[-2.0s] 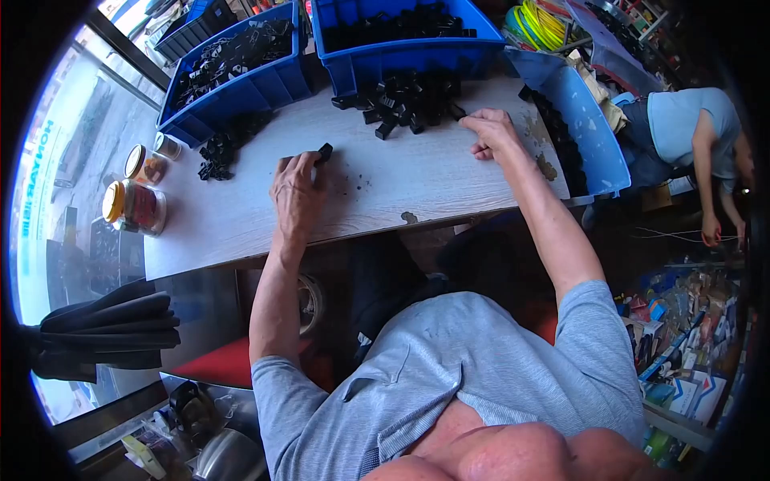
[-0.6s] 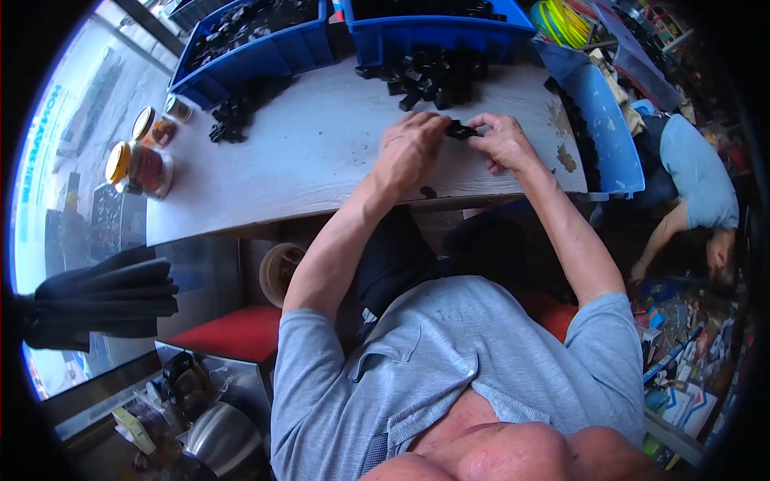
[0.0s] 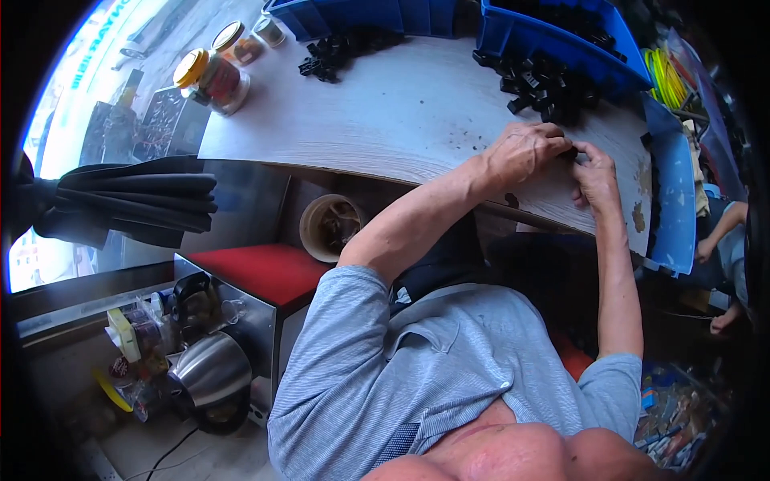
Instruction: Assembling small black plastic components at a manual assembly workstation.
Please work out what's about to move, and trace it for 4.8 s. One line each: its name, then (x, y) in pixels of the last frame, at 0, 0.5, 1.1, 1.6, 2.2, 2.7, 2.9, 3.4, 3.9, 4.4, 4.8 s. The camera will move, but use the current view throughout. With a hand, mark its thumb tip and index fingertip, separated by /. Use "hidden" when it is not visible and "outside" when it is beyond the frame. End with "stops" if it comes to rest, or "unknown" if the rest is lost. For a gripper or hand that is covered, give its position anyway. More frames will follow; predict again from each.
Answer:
black plastic housing: (573, 153) (573, 156) (565, 148) (612, 136) hidden hidden hidden hidden hidden hidden hidden
small black plastic insert: hidden hidden hidden (352, 72) (449, 92) (446, 94) (450, 95) (447, 97) (534, 135) hidden hidden
black plastic housing: hidden hidden hidden hidden (589, 104) (596, 122) (580, 139) (569, 144) (550, 143) (567, 150) (566, 152)
left hand: (554, 151)/(567, 144) (554, 157)/(573, 148) (437, 98)/(439, 75) (361, 89)/(363, 80) (433, 111)/(450, 91) (435, 106)/(440, 87) (439, 107)/(445, 88) (441, 105)/(444, 86) (520, 138)/(532, 120) (547, 146)/(571, 138) (544, 159)/(565, 142)
right hand: (567, 159)/(568, 144) (569, 162)/(565, 150) (563, 156)/(572, 149) (611, 142)/(614, 145) (592, 102)/(595, 106) (595, 122)/(596, 129) (586, 139)/(589, 147) (577, 154)/(577, 132) (557, 156)/(560, 137) (570, 159)/(564, 142) (565, 161)/(562, 146)

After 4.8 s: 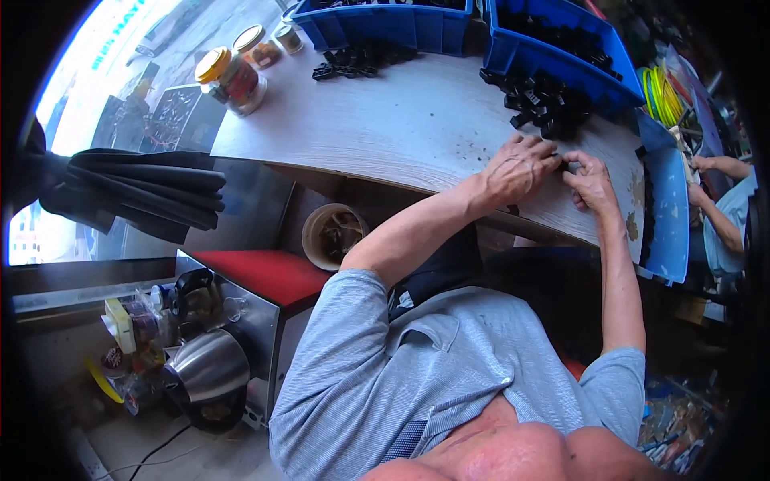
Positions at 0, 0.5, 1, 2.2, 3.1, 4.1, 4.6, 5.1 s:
black plastic housing: (564, 165) (562, 154) (620, 154) hidden hidden hidden hidden hidden
small black plastic insert: hidden hidden (410, 105) (451, 118) (461, 125) (516, 141) (538, 147) hidden
black plastic housing: hidden hidden hidden (567, 145) (556, 145) (542, 144) (544, 152) (547, 153)
small black plastic insert: hidden hidden (423, 111) (438, 100) stops
left hand: (544, 171)/(564, 155) (343, 84)/(345, 67) (404, 129)/(422, 103) (439, 128)/(449, 112) (450, 134)/(459, 118) (507, 147)/(514, 131) (524, 150)/(539, 141) (525, 151)/(545, 144)
right hand: (563, 174)/(561, 160) (563, 167)/(568, 159) (617, 160)/(617, 162) (572, 153)/(576, 144) (562, 156)/(572, 145) (545, 154)/(553, 139) (548, 162)/(546, 148) (550, 164)/(547, 149)

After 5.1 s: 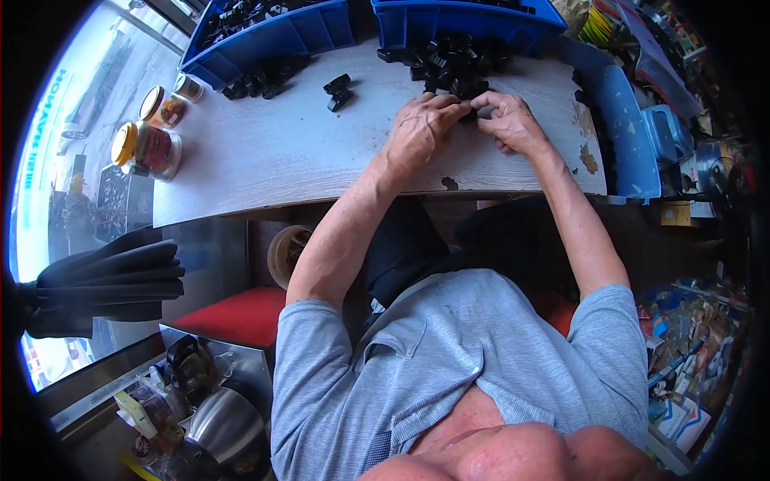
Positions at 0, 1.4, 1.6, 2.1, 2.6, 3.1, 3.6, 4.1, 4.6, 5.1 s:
black plastic housing: (473, 113) (516, 103) (563, 99) hidden hidden hidden hidden hidden hidden hidden
small black plastic insert: (339, 100) hidden (341, 90) (385, 107) (385, 119) (425, 122) (476, 126) hidden hidden hidden
black plastic housing: hidden hidden hidden (479, 86) (485, 95) (486, 109) (484, 126) (478, 122) hidden hidden
small black plastic insert: (337, 84) (337, 84) (337, 84) (337, 84) (337, 84) (337, 84) (337, 84) (337, 84) (347, 80) (364, 82)
left hand: (448, 119)/(468, 105) (346, 101)/(347, 85) (348, 100)/(354, 85) (386, 114)/(393, 88) (379, 126)/(378, 117) (417, 130)/(420, 111) (465, 128)/(481, 116) (416, 108)/(422, 83) (343, 84)/(337, 84) (358, 95)/(360, 78)
right hand: (480, 123)/(473, 108) (517, 113)/(523, 109) (558, 100)/(563, 100) (486, 92)/(492, 73) (486, 106)/(493, 100) (487, 119)/(490, 107) (482, 136)/(474, 119) (481, 133)/(483, 122) (546, 92)/(553, 92) (448, 90)/(466, 82)

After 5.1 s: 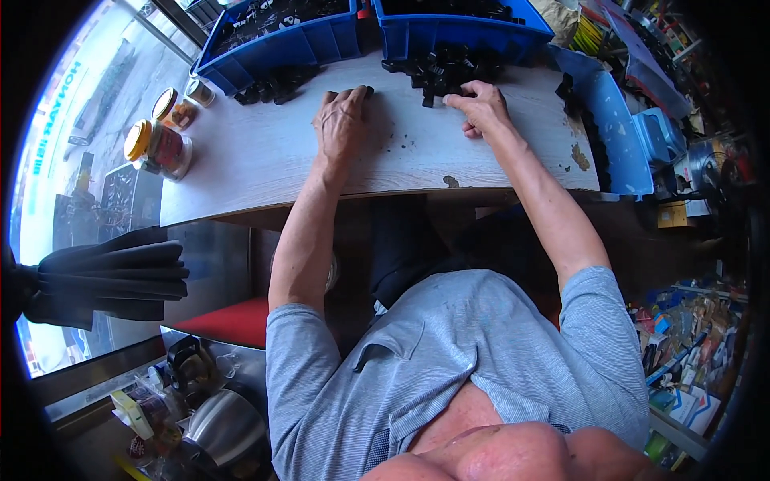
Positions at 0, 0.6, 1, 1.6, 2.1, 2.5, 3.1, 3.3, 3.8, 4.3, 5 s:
small black plastic insert: (366, 91) (447, 115) hidden hidden hidden hidden hidden hidden hidden hidden hidden
black plastic housing: (452, 94) (459, 116) (472, 120) (477, 115) hidden hidden hidden hidden hidden hidden hidden
small black plastic insert: hidden hidden hidden hidden hidden hidden (361, 127) (404, 115) (441, 106) hidden hidden
black plastic housing: hidden hidden hidden hidden hidden (467, 90) (476, 104) (448, 111) (449, 113) (447, 125) (432, 125)
left hand: (359, 105)/(361, 89) (441, 117)/(449, 102) (449, 130)/(466, 113) (322, 99)/(325, 76) (349, 120)/(353, 101) (352, 133)/(353, 104) (356, 142)/(357, 117) (400, 124)/(397, 107) (438, 115)/(440, 101) (425, 139)/(443, 118) (306, 85)/(305, 69)
right hand: (443, 98)/(459, 91) (458, 125)/(455, 111) (466, 129)/(457, 117) (475, 122)/(481, 113) (518, 97)/(522, 98) (462, 86)/(466, 89) (478, 109)/(479, 110) (452, 120)/(454, 121) (447, 126)/(450, 120) (443, 135)/(438, 122) (437, 131)/(443, 122)

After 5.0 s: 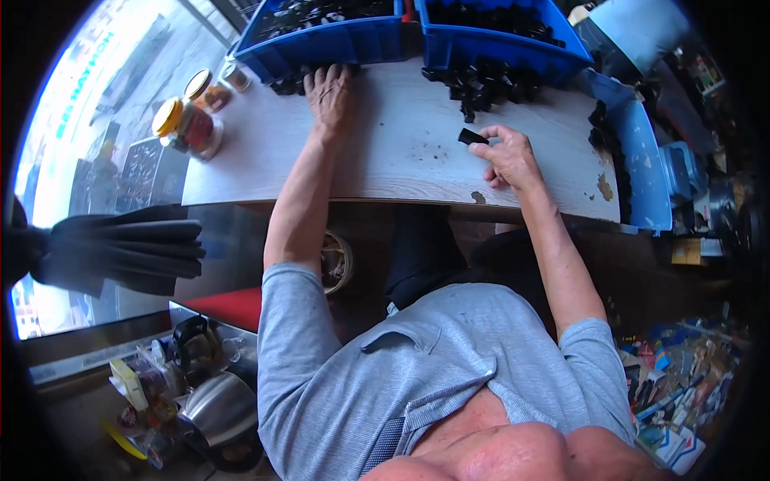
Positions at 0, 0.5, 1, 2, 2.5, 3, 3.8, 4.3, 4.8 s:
black plastic housing: (473, 138) (510, 127) hidden hidden hidden hidden hidden hidden hidden
small black plastic insert: hidden (385, 95) (420, 114) (424, 115) (459, 131) (458, 130) (497, 144) hidden hidden
black plastic housing: hidden hidden hidden (528, 123) (516, 111) (517, 106) (505, 145) (506, 145) (573, 119)
left hand: (353, 79)/(353, 63) (380, 98)/(376, 90) (410, 118)/(412, 110) (416, 121)/(421, 108) (450, 136)/(455, 122) (450, 137)/(453, 123) (486, 142)/(500, 134) (480, 153)/(498, 136) (368, 87)/(368, 75)
right hand: (477, 145)/(484, 137) (510, 134)/(515, 131) (563, 101)/(566, 107) (528, 130)/(539, 123) (525, 131)/(532, 133) (509, 112)/(525, 114) (505, 154)/(502, 140) (503, 155)/(502, 143) (569, 125)/(572, 126)

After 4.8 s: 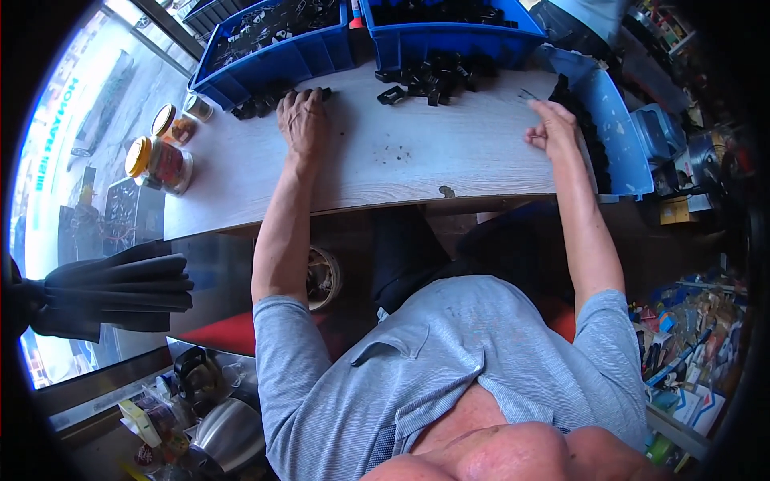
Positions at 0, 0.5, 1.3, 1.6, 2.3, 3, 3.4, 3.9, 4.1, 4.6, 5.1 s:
small black plastic insert: (324, 94) (343, 100) (359, 104) (356, 102) (416, 113) hidden hidden hidden hidden hidden hidden
black plastic housing: hidden hidden (441, 129) (442, 129) (424, 131) (433, 126) (438, 126) (446, 119) (481, 111) hidden hidden
small black plastic insert: hidden (308, 98) (307, 97) (307, 97) (307, 97) (307, 97) (307, 97) (307, 97) (307, 97) (330, 98) (355, 99)
black plastic housing: (391, 95) (391, 95) (391, 95) (391, 95) (391, 95) (391, 95) (391, 95) (404, 98) (432, 116) stops
left hand: (320, 101)/(318, 89) (343, 106)/(338, 100) (351, 116)/(356, 96) (351, 111)/(353, 96) (413, 118)/(410, 105) (413, 131)/(427, 117) (417, 145)/(432, 121) (404, 110)/(400, 98) (370, 101)/(376, 81) (332, 115)/(340, 100) (353, 102)/(355, 90)
right hand: (527, 103)/(530, 103) (463, 96)/(471, 99) (447, 135)/(450, 126) (449, 135)/(454, 121) (422, 145)/(420, 138) (435, 135)/(428, 119) (436, 136)/(431, 123) (451, 127)/(457, 122) (484, 119)/(489, 116) (523, 105)/(530, 107) (428, 119)/(444, 118)

